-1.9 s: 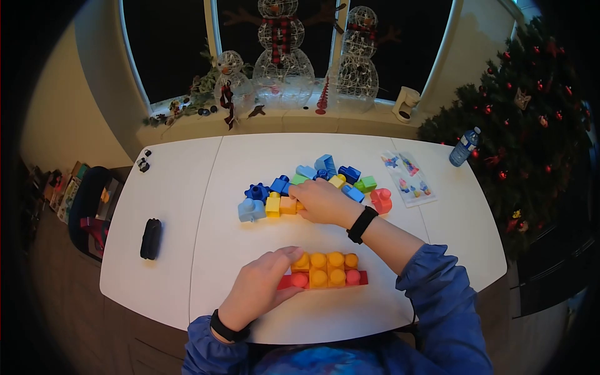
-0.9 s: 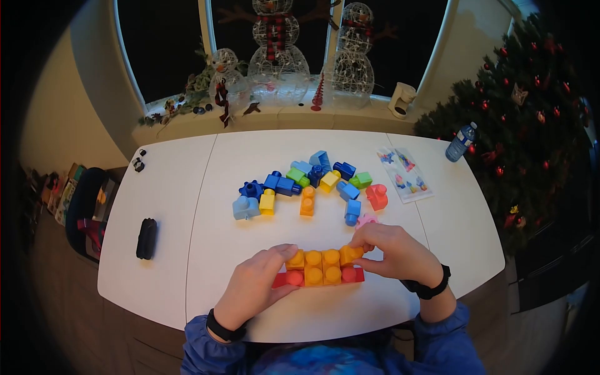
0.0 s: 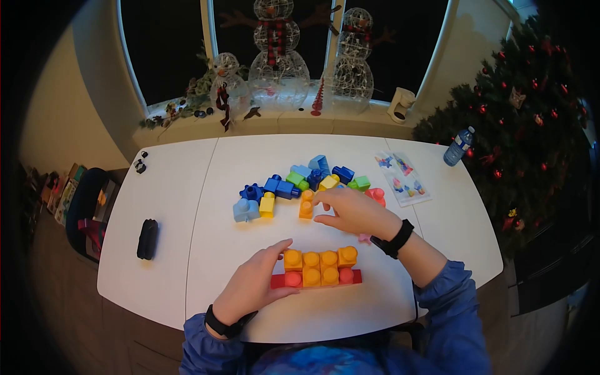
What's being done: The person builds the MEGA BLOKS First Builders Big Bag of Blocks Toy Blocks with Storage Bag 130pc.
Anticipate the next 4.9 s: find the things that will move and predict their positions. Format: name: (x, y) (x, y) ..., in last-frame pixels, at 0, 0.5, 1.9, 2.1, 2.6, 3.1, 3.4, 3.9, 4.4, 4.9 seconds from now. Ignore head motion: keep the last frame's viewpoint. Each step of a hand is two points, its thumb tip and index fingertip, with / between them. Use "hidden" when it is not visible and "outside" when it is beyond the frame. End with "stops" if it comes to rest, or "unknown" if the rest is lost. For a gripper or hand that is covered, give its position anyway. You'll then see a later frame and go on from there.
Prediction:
orange two-stud block: (307, 205) (305, 206) (315, 254) stops
light blue block with peg: (246, 211) (246, 211) (246, 211) (246, 211) (245, 212) (268, 255) (300, 271) stops
coral pink block with peg: (376, 196) (376, 196) (376, 196) (376, 196) (376, 196) (376, 196) (376, 196) (376, 196) (381, 192) (339, 269)
left hand: (297, 290)/(289, 244) (295, 289)/(290, 250) (293, 288)/(287, 248) (257, 233)/(245, 203) (242, 223)/(237, 205) (262, 269)/(256, 239) (288, 284)/(295, 269) (289, 284)/(284, 260) (287, 285)/(282, 271) (284, 284)/(286, 264)
right hand: (317, 220)/(318, 207) (312, 214)/(311, 204) (348, 261)/(346, 244) (343, 259)/(343, 243) (341, 258)/(340, 243) (342, 259)/(340, 242) (342, 258)/(341, 242) (357, 231)/(361, 208) (381, 198)/(389, 180) (355, 278)/(349, 260)

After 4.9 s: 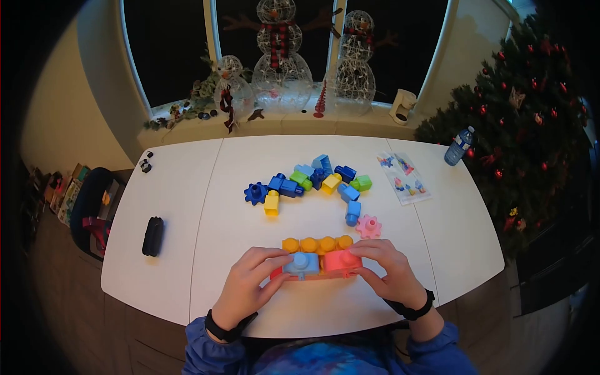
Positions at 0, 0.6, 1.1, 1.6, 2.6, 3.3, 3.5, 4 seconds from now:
yellow block: (272, 203) (272, 203) (271, 200) (275, 215) (288, 240) stops
left hand: (288, 278)/(290, 258) (286, 275)/(292, 258) (277, 204)/(265, 195) (272, 229)/(270, 206) (297, 274)/(292, 225) unknown
right hand: (357, 271)/(351, 253) (340, 270)/(340, 256) (340, 267)/(341, 255) (339, 266)/(340, 256) (339, 265)/(340, 255) (343, 263)/(345, 253) stops

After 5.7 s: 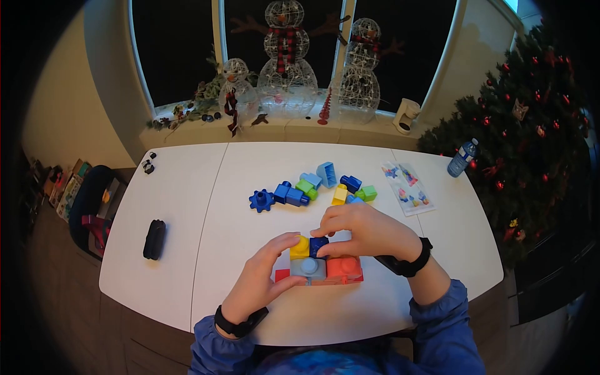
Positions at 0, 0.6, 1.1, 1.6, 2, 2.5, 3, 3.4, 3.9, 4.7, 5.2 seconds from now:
dark blue block: (297, 198) (296, 197) (339, 209) (338, 246) stops
yellow block: (339, 195) (339, 195) (339, 195) (339, 195) (339, 195) (337, 198) (366, 207) (360, 244) stops
right hand: (320, 249)/(316, 233) (303, 206)/(301, 187) (343, 209)/(341, 197) (340, 256)/(332, 240) (347, 203)/(340, 195) (347, 197)/(336, 191) (366, 221)/(363, 199) (358, 256)/(346, 229) (357, 255)/(355, 226) (358, 254)/(358, 234) (358, 254)/(359, 235)

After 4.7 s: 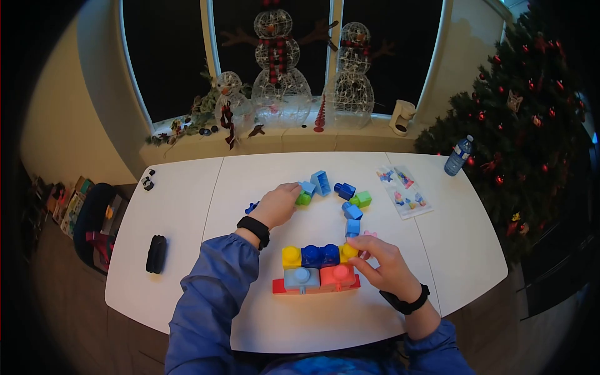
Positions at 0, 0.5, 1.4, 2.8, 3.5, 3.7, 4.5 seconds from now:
lime green block: (303, 198) (297, 203) (290, 250) stops
dark blue block: (275, 204) (275, 204) (275, 204) (311, 232) (312, 250) stops
left hand: (294, 207)/(299, 191) (294, 214)/(293, 197) (281, 252)/(278, 232) (304, 250)/(298, 220) (302, 266)/(295, 242) stops
right hand: (350, 262)/(349, 242) (350, 262)/(349, 243) (350, 261)/(349, 241) (318, 249)/(311, 210) (315, 263)/(304, 232) (332, 217)/(324, 196) (345, 191)/(341, 166)

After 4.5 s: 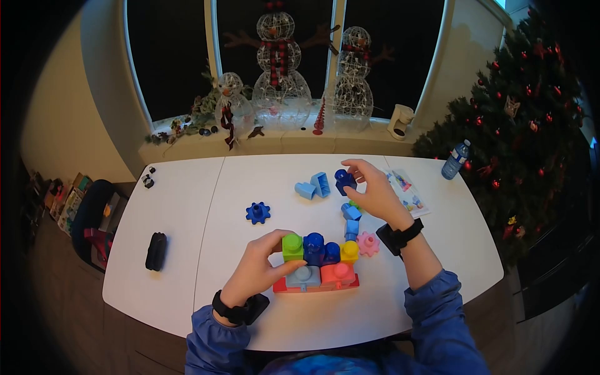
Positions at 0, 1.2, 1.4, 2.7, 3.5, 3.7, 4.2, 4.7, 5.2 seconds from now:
dark blue block: (345, 181) (335, 252) stops
lime green block: (354, 202) (354, 202) (358, 202) (356, 246) stops
medium blue block: (352, 229) (352, 229) (352, 229) hidden hidden hidden (329, 223) (316, 238) (315, 241)
left hand: (304, 264)/(297, 239) (313, 272)/(300, 237) (312, 272)/(300, 240) (308, 276)/(291, 233) stops
right hand: (345, 192)/(342, 167) (359, 209)/(352, 193) (364, 206)/(354, 196) (348, 259)/(349, 228) (362, 245)/(345, 231) (363, 250)/(344, 234) (337, 232)/(340, 200) (327, 246)/(317, 222) (350, 217)/(349, 202)

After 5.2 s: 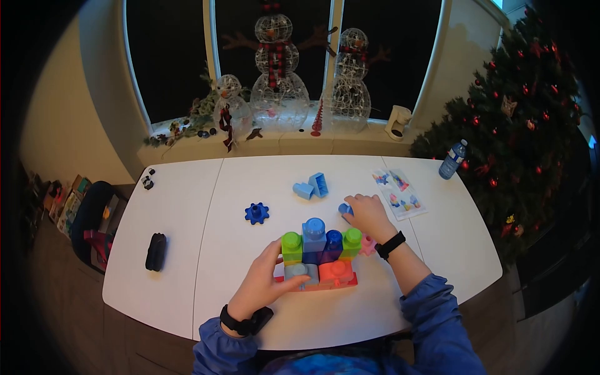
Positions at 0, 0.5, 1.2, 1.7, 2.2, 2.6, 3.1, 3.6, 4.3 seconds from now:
medium blue block: (346, 209) (348, 201) (334, 238) stops
light blue curved block: (318, 185) (318, 185) (318, 185) (316, 183) (328, 162) (328, 215) (326, 222) stops
small light blue block: (303, 190) (303, 190) (303, 190) (303, 190) (303, 190) (303, 190) (303, 190) (303, 190) (309, 161)
right hand: (348, 216)/(347, 202) (353, 213)/(357, 175) (344, 220)/(336, 196) (312, 183)/(315, 170) (332, 171)/(336, 145) (341, 232)/(338, 190) (341, 238)/(331, 203) (309, 185)/(302, 162) (314, 170)/(312, 142)

